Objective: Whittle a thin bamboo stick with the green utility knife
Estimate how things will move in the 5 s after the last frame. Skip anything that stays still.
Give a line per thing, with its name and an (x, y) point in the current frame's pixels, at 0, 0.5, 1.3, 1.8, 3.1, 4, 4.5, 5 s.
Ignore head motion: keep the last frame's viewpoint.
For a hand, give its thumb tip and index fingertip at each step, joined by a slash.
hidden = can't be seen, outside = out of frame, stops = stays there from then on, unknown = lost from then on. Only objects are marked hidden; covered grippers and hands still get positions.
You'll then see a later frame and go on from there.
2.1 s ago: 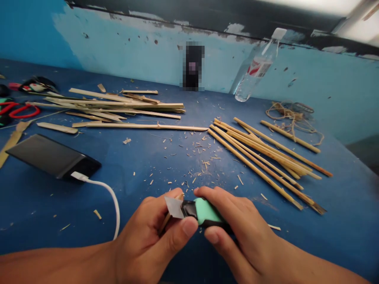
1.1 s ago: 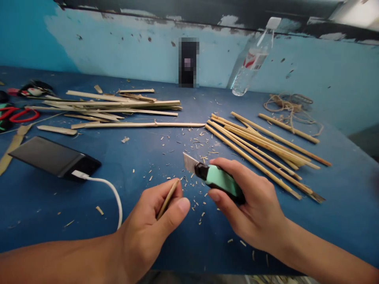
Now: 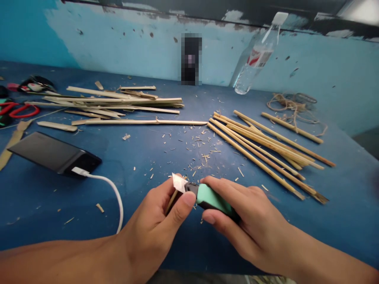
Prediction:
green and black utility knife: (208, 197) (206, 199) (225, 165) (224, 179) (211, 207) (214, 204) (212, 213) (208, 207)
thin bamboo stick with a pointed tip: (171, 204) (173, 200) (175, 197) (167, 229) (174, 218) (172, 222) (173, 227) (174, 214)
left hand: (195, 190)/(189, 207) (193, 188)/(191, 205) (177, 193)/(173, 227) (181, 187)/(197, 218) (200, 209)/(196, 218) (202, 219)/(206, 206) (202, 218)/(207, 209) (206, 204)/(187, 234)
right hand: (205, 214)/(204, 201) (204, 214)/(203, 205) (220, 172)/(217, 162) (216, 194)/(215, 171) (215, 222)/(202, 189) (214, 223)/(200, 189) (215, 230)/(201, 199) (213, 222)/(205, 190)

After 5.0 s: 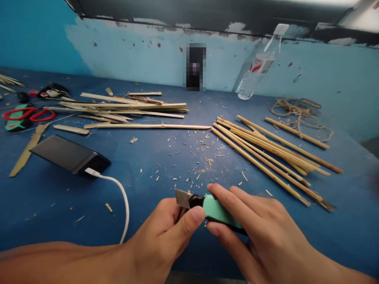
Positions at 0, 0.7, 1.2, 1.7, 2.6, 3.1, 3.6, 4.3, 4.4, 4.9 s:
green and black utility knife: (213, 209) (227, 207) (222, 216) (220, 222) (219, 221) (215, 216) (223, 209) (218, 212) (216, 204) (227, 175)
thin bamboo stick with a pointed tip: (181, 215) (182, 214) (172, 264) (178, 236) (180, 232) (181, 223) (181, 228) (181, 223) (182, 211) (178, 221)
left hand: (211, 206)/(193, 235) (200, 212)/(191, 242) (207, 218)/(198, 242) (220, 232)/(221, 253) (218, 225)/(206, 253) (203, 215)/(197, 233) (212, 224)/(198, 235) (206, 210)/(198, 231) (204, 201)/(191, 229) (213, 225)/(175, 247)
right hand: (218, 224)/(209, 193) (229, 220)/(218, 185) (230, 230)/(217, 193) (229, 237)/(215, 201) (222, 242)/(216, 222) (217, 234)/(212, 200) (226, 221)/(216, 190) (222, 227)/(213, 202) (217, 223)/(210, 197) (222, 186)/(217, 167)

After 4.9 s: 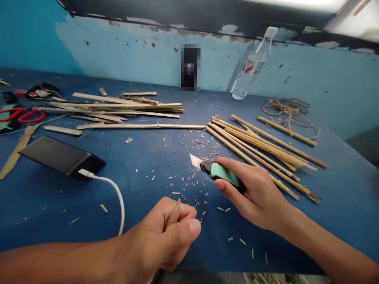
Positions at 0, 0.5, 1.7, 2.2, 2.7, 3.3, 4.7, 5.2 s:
green and black utility knife: (220, 173) (216, 186) (207, 210) (205, 194) (220, 190) (211, 210) (210, 211) (222, 185)
thin bamboo stick with a pointed tip: (172, 219) (168, 234) (172, 221) (171, 200) (168, 243) (173, 219) hidden (180, 219)
left hand: (206, 221)/(170, 243) (188, 197)/(189, 220) (193, 210)/(191, 230) (197, 191)/(172, 224) (187, 196)/(194, 227) (191, 210)/(190, 222) (190, 212)/(182, 245) (190, 213)/(196, 234)
right hand: (216, 183)/(211, 165) (214, 200)/(208, 176) (208, 225)/(204, 197) (205, 205)/(205, 180) (216, 204)/(213, 180) (212, 227)/(208, 200) (211, 231)/(207, 198) (216, 198)/(215, 175)

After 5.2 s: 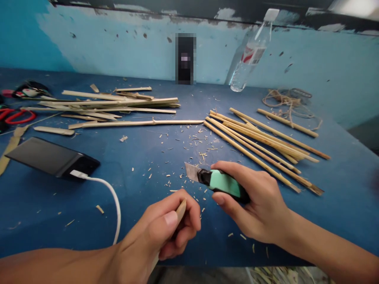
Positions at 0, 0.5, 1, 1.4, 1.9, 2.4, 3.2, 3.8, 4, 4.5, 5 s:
green and black utility knife: (220, 181) (232, 183) (226, 195) (224, 191) (210, 218) (208, 218) (225, 174) (227, 191) (216, 210) (207, 216) (204, 215)
thin bamboo stick with a pointed tip: (176, 219) (189, 217) (197, 222) (184, 214) (166, 241) (168, 235) (176, 215) (185, 210) (175, 230) (166, 233) (164, 230)
left hand: (187, 213)/(194, 233) (200, 218)/(200, 242) (212, 221)/(210, 237) (193, 216)/(184, 236) (208, 242)/(185, 254) (196, 228)/(191, 249) (200, 216)/(173, 239) (189, 203)/(187, 228) (194, 199)/(194, 213) (207, 226)/(190, 247) (199, 208)/(186, 246)
right hand: (214, 195)/(213, 172) (212, 209)/(212, 191) (209, 216)/(205, 199) (209, 206)/(212, 183) (206, 247)/(202, 212) (199, 246)/(203, 212) (215, 181)/(221, 179) (217, 209)/(215, 183) (211, 235)/(211, 202) (200, 244)/(201, 209) (195, 236)/(207, 214)

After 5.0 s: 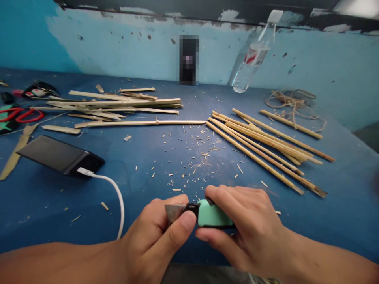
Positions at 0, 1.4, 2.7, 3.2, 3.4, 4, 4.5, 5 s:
green and black utility knife: (207, 214) (221, 178) (213, 207) (213, 216) (213, 216) (211, 208) (227, 189) (214, 204)
thin bamboo stick with a pointed tip: (168, 226) (192, 206) (174, 218) (173, 231) (173, 231) (174, 218) (177, 241) (176, 217)
left hand: (202, 206)/(189, 243) (188, 203)/(207, 203) (193, 209)/(186, 241) (202, 222)/(191, 249) (199, 223)/(192, 246) (195, 211)/(187, 243) (192, 202)/(199, 217) (192, 208)/(192, 225)
right hand: (198, 234)/(209, 212) (214, 185)/(216, 170) (209, 227)/(213, 205) (208, 240)/(212, 216) (209, 243)/(212, 216) (205, 227)/(209, 199) (216, 202)/(217, 180) (209, 220)/(211, 196)

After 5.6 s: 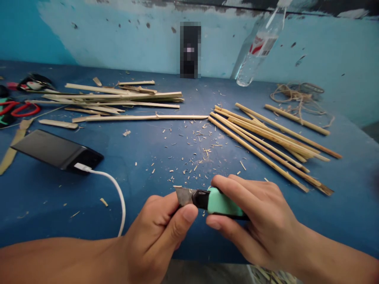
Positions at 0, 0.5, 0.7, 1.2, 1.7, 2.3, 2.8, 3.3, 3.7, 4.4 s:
green and black utility knife: (216, 202) (218, 211) (208, 218) (210, 216) (228, 184) (229, 182) (217, 202) (212, 213) (209, 207) (208, 210)
thin bamboo stick with a pointed tip: (176, 211) (166, 218) (167, 229) (171, 228) (172, 216) (190, 198) (174, 211) (171, 223) (169, 215) (168, 220)
left hand: (198, 201)/(181, 235) (211, 229)/(185, 236) (217, 238)/(200, 240) (209, 213)/(191, 242) (203, 229)/(178, 228) (202, 195)/(198, 221) (196, 222)/(180, 228) (200, 219)/(192, 229) (198, 203)/(195, 228) (212, 222)/(198, 227)
right hand: (212, 217)/(214, 194) (213, 230)/(214, 201) (206, 242)/(206, 209) (206, 239)/(213, 216) (218, 195)/(218, 178) (218, 195)/(219, 179) (210, 225)/(210, 198) (209, 234)/(215, 213) (202, 221)/(209, 189) (204, 234)/(205, 200)

